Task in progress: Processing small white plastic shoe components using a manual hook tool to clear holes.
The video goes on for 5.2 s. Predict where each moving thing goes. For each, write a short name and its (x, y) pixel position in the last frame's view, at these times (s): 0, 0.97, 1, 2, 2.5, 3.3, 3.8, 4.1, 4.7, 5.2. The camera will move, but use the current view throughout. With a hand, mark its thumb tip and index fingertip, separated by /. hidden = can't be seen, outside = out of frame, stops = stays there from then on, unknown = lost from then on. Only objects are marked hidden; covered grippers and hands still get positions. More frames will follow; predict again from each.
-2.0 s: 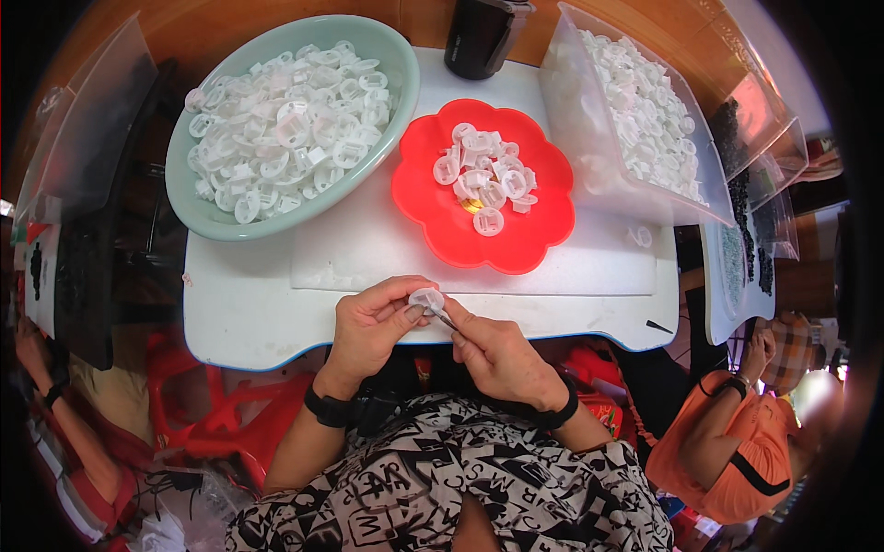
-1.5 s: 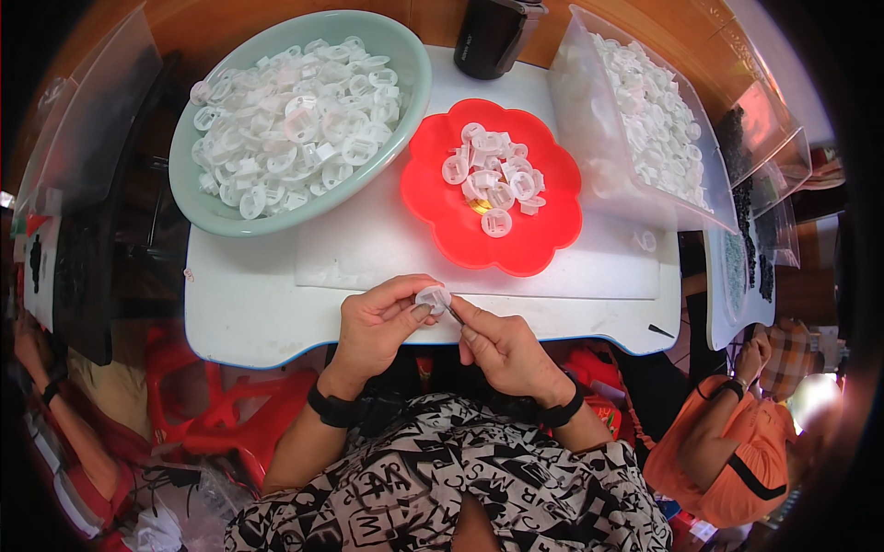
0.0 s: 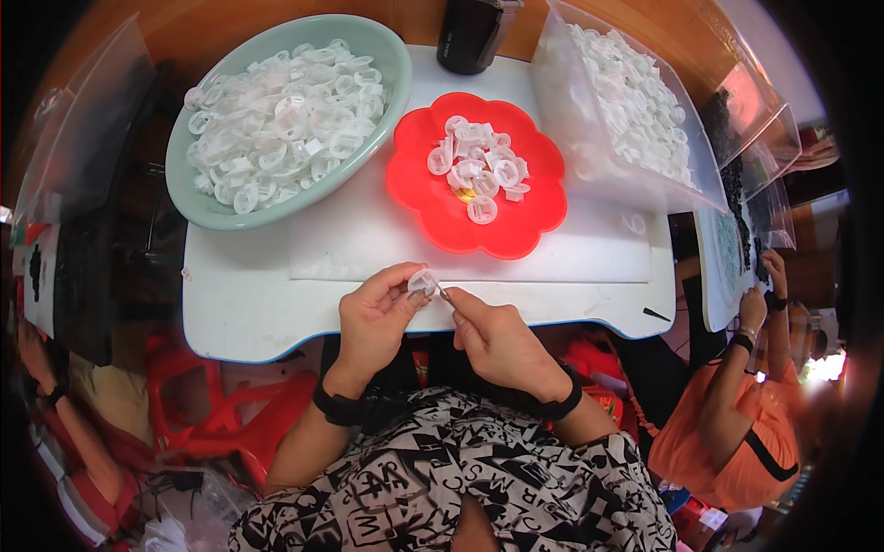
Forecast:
thin metal hook tool: (446, 297) (429, 300) (429, 300) (432, 299) (433, 298) (439, 298) (432, 295) (447, 296) (437, 299) (434, 297)
right hand: (459, 324)/(447, 293) (440, 325)/(428, 296) (440, 326)/(428, 298) unknown

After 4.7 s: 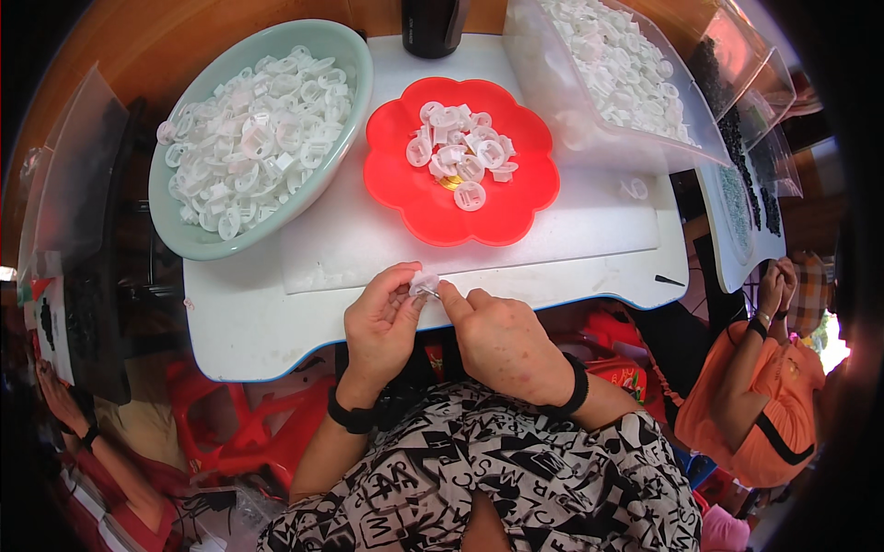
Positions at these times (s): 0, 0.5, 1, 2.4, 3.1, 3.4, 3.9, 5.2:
thin metal hook tool: (437, 294) (434, 292) (480, 269) (500, 276) (446, 280) (444, 306) (442, 297) (435, 283)
small white plastic shoe component: (470, 196) (470, 196) (470, 196) (449, 253) (413, 290) (420, 287) stops
left hand: (422, 299)/(415, 271) (422, 296)/(416, 270) (419, 292)/(409, 263) (441, 259)/(437, 251) (413, 302)/(411, 273) (418, 299)/(418, 270) stops
right hand: (471, 331)/(450, 286) (470, 329)/(455, 287) (496, 297)/(488, 264) (501, 296)/(493, 271) (456, 301)/(445, 269) (458, 330)/(439, 278) (466, 325)/(437, 272) (476, 320)/(452, 281)

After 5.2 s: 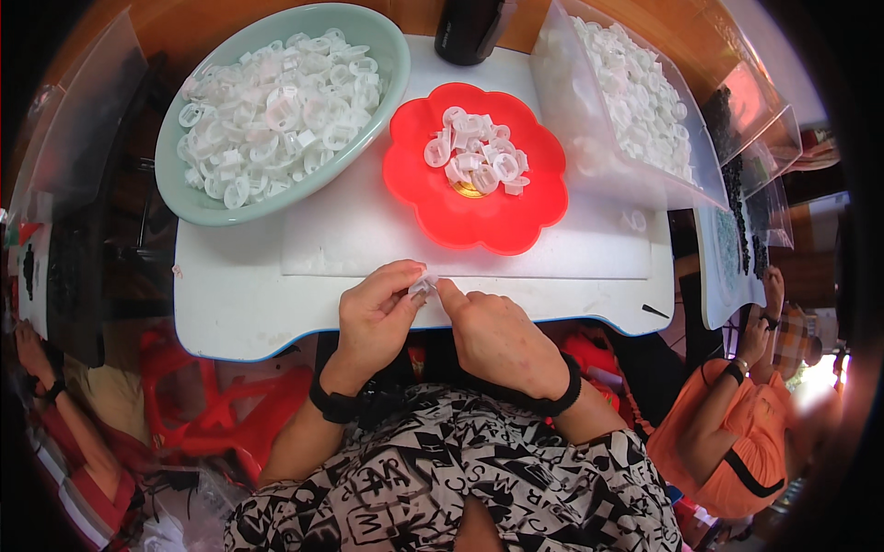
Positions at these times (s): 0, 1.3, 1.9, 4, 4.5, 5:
right hand: (470, 326)/(450, 285) (445, 314)/(421, 299) (440, 324)/(436, 290) (465, 322)/(460, 298) (466, 329)/(457, 292) (468, 318)/(463, 292)

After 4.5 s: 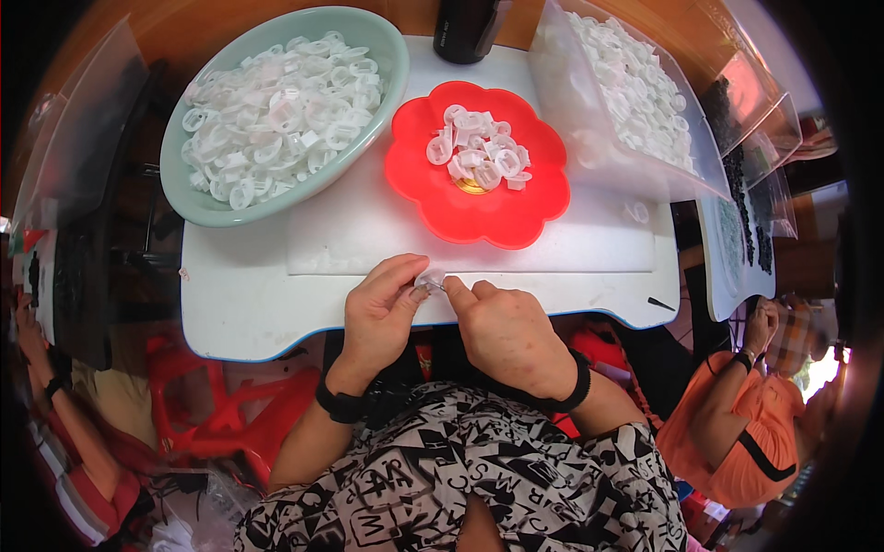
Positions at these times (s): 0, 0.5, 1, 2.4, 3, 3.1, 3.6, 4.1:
thin metal hook tool: (439, 287) (444, 281) (499, 259) (496, 271) (462, 293) (455, 306) (447, 301) (452, 293)
small white plastic shoe component: (430, 282) (430, 273) (403, 252) (283, 113) stops
small white plastic shoe component: (439, 149) (439, 149) (439, 149) (471, 284) (420, 284) (426, 282) stops
left hand: (418, 291)/(425, 262) (421, 287)/(425, 260) (404, 274)/(401, 239) (465, 308)/(477, 287) (420, 295)/(422, 263) stops
right hand: (473, 324)/(463, 287) (475, 314)/(469, 288) (509, 285)/(506, 257) (490, 284)/(484, 266) (473, 316)/(464, 281) (468, 324)/(456, 284) (465, 327)/(444, 277) (474, 324)/(451, 281)

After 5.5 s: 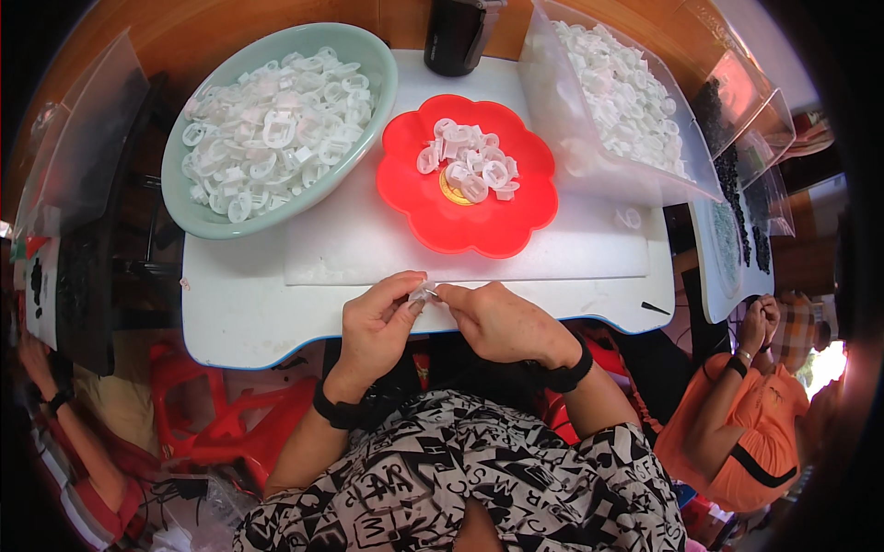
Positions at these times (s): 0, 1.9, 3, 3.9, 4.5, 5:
thin metal hook tool: (434, 294) (435, 296) (433, 302) (473, 275) stops
left hand: (419, 304)/(423, 281) (413, 298)/(413, 273) (418, 309)/(424, 284) (419, 298)/(412, 269) (344, 167)/(316, 112) (432, 211)/(426, 178)
right hand: (460, 317)/(436, 298) (457, 333)/(458, 308) (461, 338)/(449, 301) (484, 298)/(483, 279) stops

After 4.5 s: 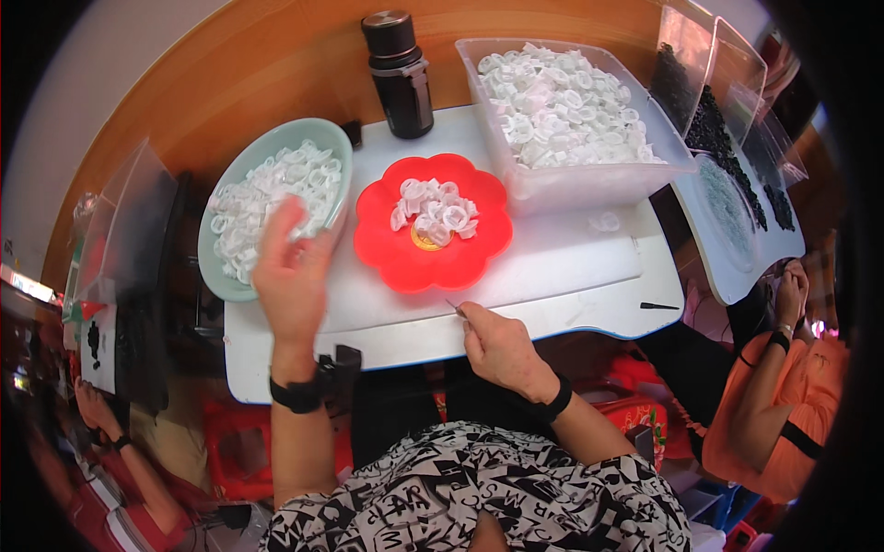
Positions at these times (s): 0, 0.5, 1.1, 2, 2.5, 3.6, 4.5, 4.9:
thin metal hook tool: (457, 309) (456, 313) (486, 302) (430, 327) (429, 339) (434, 335) (428, 324) (435, 338)
small white plastic shoe component: (399, 218) (402, 213) (478, 305) (400, 324) (401, 326) (405, 323) stops
left hand: (317, 239)/(290, 202) (413, 260)/(403, 233) (474, 368)/(480, 327) (400, 334)/(398, 306) (407, 337)/(405, 309) (409, 334)/(410, 309) stops
right hand: (468, 329)/(466, 311) (466, 331)/(463, 316) (483, 315)/(470, 317) (440, 342)/(429, 317) (446, 358)/(422, 315) (451, 351)/(428, 319) (451, 352)/(430, 320) (442, 351)/(427, 327)

